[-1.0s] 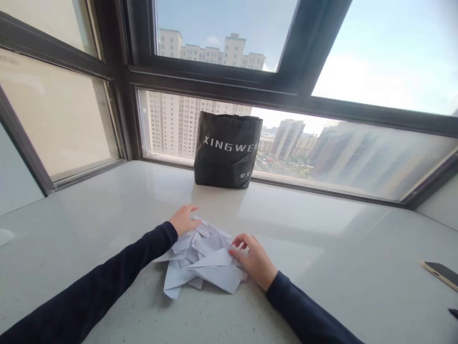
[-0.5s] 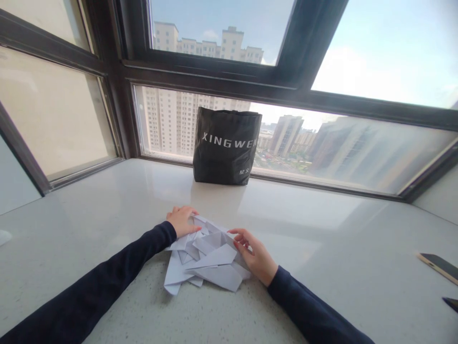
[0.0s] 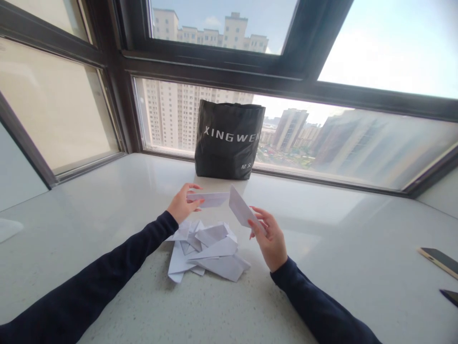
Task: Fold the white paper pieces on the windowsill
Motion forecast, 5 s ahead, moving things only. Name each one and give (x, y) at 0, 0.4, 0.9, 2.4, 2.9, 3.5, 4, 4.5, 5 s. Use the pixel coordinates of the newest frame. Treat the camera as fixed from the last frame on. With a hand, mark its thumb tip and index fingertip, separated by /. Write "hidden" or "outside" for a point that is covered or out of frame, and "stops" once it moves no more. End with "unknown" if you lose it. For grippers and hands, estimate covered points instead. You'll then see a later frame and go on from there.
long folded paper boat: (245, 212) (228, 226) (229, 225) (239, 213) (241, 212) (238, 212) (228, 224) (229, 232) (228, 229)
long folded paper boat: hidden hidden hidden (235, 249) (235, 249) (225, 237) (218, 220) hidden hidden
white paper airplane: hidden hidden hidden (210, 231) (207, 208) (190, 210) stops
left hand: (204, 200)/(200, 191) (218, 233)/(222, 209) (221, 224)/(223, 215) (212, 220)/(206, 219) (209, 202)/(200, 206) (212, 245)/(206, 235) (216, 215)/(213, 217) (221, 226)/(222, 224) (221, 230)/(224, 222)
right hand: (252, 223)/(252, 210) (243, 229)/(238, 228) (241, 228)/(245, 214) (250, 221)/(250, 222) (252, 220)/(252, 220) (251, 220)/(251, 221) (244, 228)/(244, 227) (238, 231)/(238, 234) (238, 230)/(240, 234)

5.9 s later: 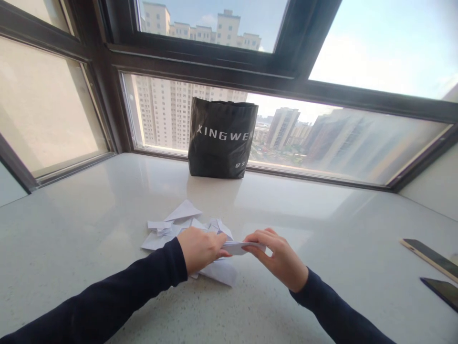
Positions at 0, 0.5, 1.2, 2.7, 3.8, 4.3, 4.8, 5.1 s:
long folded paper boat: (240, 247) (240, 249) (257, 215) stops
small folded paper bird: (220, 229) (220, 229) (220, 229) (234, 227) (224, 231) (229, 228) (224, 234) (223, 234)
small folded paper bird: (160, 226) (160, 226) (160, 226) (160, 226) (215, 226) (215, 226) (217, 226) hidden
left hand: (227, 258)/(217, 247) (225, 256)/(215, 252) (238, 310)/(224, 306) (167, 217)/(164, 210) (208, 235)/(209, 234) (224, 223)/(226, 226) (225, 235)/(227, 232) (226, 249)/(226, 235)
right hand: (243, 246)/(243, 251) (244, 249)/(243, 250) (266, 211)/(268, 211) (235, 230)/(227, 225) (229, 241)/(228, 236) (231, 232)/(232, 231) (233, 236)/(225, 234) (231, 238)/(224, 231)

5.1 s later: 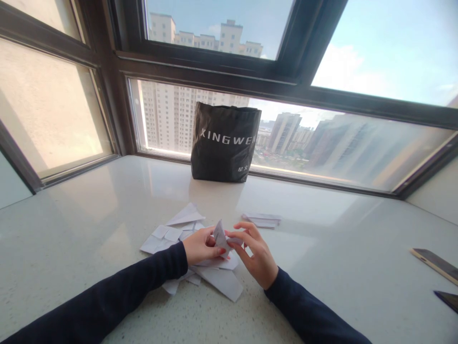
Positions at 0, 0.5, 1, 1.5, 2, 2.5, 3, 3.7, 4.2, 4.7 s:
small folded paper bird: (225, 239) (227, 238) (235, 228) (238, 224) (236, 225) (236, 225) (229, 232) (233, 227) (234, 228) (229, 231)
small folded paper bird: hidden hidden hidden hidden (208, 236) (210, 236) (222, 218) (200, 196) (202, 199) (220, 235)
left hand: (230, 254)/(229, 240) (229, 251)/(228, 224) (212, 231)/(214, 220) (199, 240)/(201, 226) (191, 212)/(201, 207) (204, 240)/(198, 233) (218, 228)/(215, 229) (192, 200)/(189, 206) (200, 196)/(195, 206) (226, 246)/(228, 239)
right hand: (234, 243)/(227, 236) (228, 244)/(230, 243) (237, 234)/(238, 237) (240, 230)/(242, 231) (239, 231)/(240, 233) (239, 232)/(240, 232) (232, 240)/(233, 240) (235, 235)/(236, 235) stops

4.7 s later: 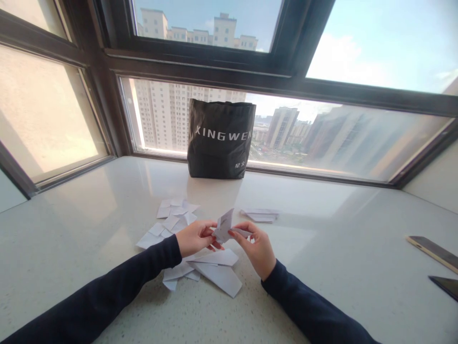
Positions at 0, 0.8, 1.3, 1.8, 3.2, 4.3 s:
small folded paper bird: (226, 227) (227, 226) (228, 236) (253, 231) (267, 229) (266, 228)
left hand: (224, 242)/(226, 236) (226, 234)/(222, 235) (222, 239)/(226, 232) (221, 235)/(224, 229) (209, 214)/(210, 222) (210, 217)/(210, 224)
right hand: (231, 232)/(233, 233) (232, 230)/(242, 211) (228, 239)/(227, 240) (251, 233)/(253, 236) (273, 225)/(277, 217) (259, 225)/(263, 223)

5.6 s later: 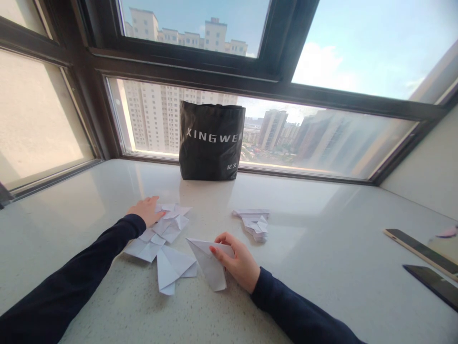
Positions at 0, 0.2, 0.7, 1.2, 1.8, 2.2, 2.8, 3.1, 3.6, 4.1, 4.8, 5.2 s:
white paper airplane: (210, 261) (214, 249) (212, 235) (215, 232) (212, 238) (212, 236) (216, 231) (217, 230) (220, 239) (219, 240) (219, 240) (225, 229)
white paper airplane: (172, 269) (172, 269) (172, 272) (191, 231) (209, 238) hidden hidden hidden hidden hidden hidden hidden
white paper airplane: hidden hidden (178, 214) (178, 214) (178, 214) (178, 214) (178, 214) (178, 214) (178, 213) (179, 213) (184, 194) (223, 238)
right hand: (211, 249)/(216, 250) (219, 240)/(221, 243) (224, 241)/(221, 241) (233, 244)/(230, 248) (231, 243)/(226, 248) (231, 243)/(226, 247) (235, 240)/(230, 243) (236, 241)/(229, 240) (221, 237)/(217, 234) stops

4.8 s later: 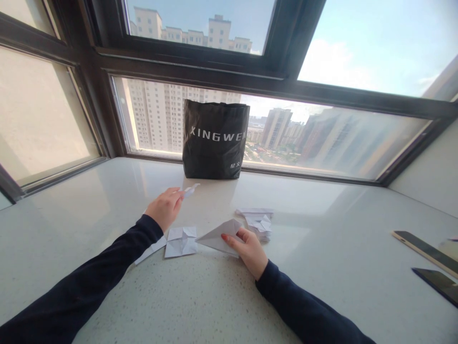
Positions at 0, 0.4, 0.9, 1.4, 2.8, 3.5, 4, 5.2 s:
white paper airplane: (223, 238) (229, 227) (227, 239) (227, 241) (269, 255) stops
white paper airplane: (188, 192) (227, 236) (221, 223) (227, 243) hidden hidden hidden hidden
small folded paper square: (163, 208) (163, 208) (163, 208) (163, 208) (163, 208) (164, 209) (165, 210) (212, 261)
folded paper square: (180, 242) (180, 242) (180, 242) (180, 242) (180, 242) (180, 242) (180, 242) (223, 275)
left hand: (183, 201)/(187, 198) (215, 233)/(226, 226) (213, 220)/(218, 223) (218, 231)/(222, 224) (216, 250)/(224, 244) (187, 209)/(189, 203) (169, 216)/(163, 195) (217, 271)/(212, 257)
right hand: (224, 236)/(220, 232) (224, 235)/(221, 231) (226, 236)/(222, 233) (224, 237)/(219, 235) (275, 254)/(280, 259) (280, 248)/(292, 246) (221, 290)/(208, 271) (217, 280)/(220, 244)

